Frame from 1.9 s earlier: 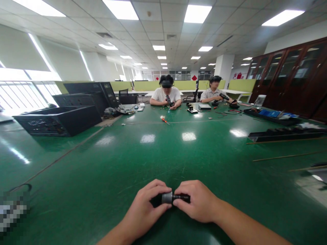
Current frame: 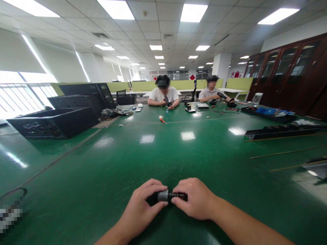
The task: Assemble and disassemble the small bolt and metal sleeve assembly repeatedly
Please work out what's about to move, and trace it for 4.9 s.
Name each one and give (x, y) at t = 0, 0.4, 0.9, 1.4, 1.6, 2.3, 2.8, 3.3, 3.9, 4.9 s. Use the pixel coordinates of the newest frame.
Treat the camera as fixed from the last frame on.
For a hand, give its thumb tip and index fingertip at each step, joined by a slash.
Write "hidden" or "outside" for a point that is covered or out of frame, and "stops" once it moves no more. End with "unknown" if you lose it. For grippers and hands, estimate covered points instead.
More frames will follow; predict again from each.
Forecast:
metal sleeve and bolt assembly: (167, 196) (166, 196) (166, 195) (166, 196) (166, 196) (166, 195) (165, 194) (165, 195) (164, 194) (161, 192)
left hand: (164, 201)/(168, 191) (164, 201)/(168, 191) (164, 201)/(168, 191) (164, 200)/(168, 191) (164, 199)/(168, 190) (164, 200)/(168, 190) (163, 198)/(167, 188) (162, 199)/(166, 189) (161, 197)/(165, 188) (157, 197)/(161, 188)

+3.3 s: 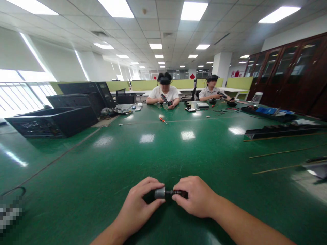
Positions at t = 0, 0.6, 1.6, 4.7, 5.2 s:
metal sleeve and bolt assembly: (165, 193) (163, 192) (161, 190) outside (76, 222)
right hand: (174, 197)/(176, 198) (175, 196)/(176, 197) (176, 194)/(176, 194) (173, 206)/(170, 197) (173, 209)/(169, 197)

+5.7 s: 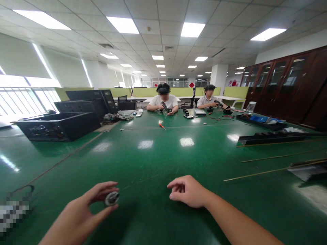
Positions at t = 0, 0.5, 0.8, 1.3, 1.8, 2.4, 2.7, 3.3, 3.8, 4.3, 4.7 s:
metal sleeve and bolt assembly: (112, 198) (160, 193) (161, 194) stops
left hand: (127, 203)/(127, 190) (158, 201)/(164, 188) (160, 200)/(164, 191) (164, 202)/(166, 191) stops
right hand: (170, 199)/(167, 190) (172, 204)/(167, 184) (169, 205)/(166, 194) (169, 200)/(166, 198) (170, 201)/(167, 200) stops

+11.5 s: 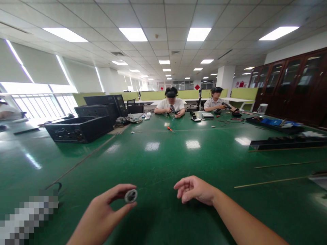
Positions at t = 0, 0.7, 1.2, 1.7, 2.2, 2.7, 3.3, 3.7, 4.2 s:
metal sleeve and bolt assembly: (131, 196) (175, 187) (174, 185) (174, 186) (174, 186) (174, 185) stops
left hand: (136, 202)/(136, 189) (174, 192)/(176, 184) (172, 190)/(173, 184) (173, 190)/(173, 184) (173, 190)/(173, 184) (173, 191)/(173, 183) (174, 190)/(175, 183) (175, 187)/(174, 182) (174, 186)/(175, 181)
right hand: (182, 202)/(175, 190) (183, 193)/(177, 182) (179, 191)/(176, 186) (178, 189)/(175, 187) (178, 188)/(175, 188) (179, 189)/(177, 187) (178, 187)/(179, 189) stops

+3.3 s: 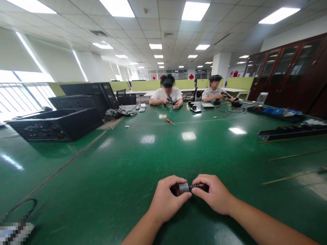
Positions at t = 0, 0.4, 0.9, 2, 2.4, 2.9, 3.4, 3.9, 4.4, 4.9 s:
left hand: (189, 194)/(188, 186) (189, 191)/(187, 184) (188, 190)/(187, 183) (188, 188)/(186, 181) (188, 188)/(186, 180) (188, 188)/(186, 181) stops
right hand: (193, 190)/(193, 192) (193, 190)/(193, 192) (193, 189)/(193, 192) (194, 188)/(196, 191) (196, 186)/(197, 190) (197, 186)/(198, 189) (197, 185)/(198, 188) stops

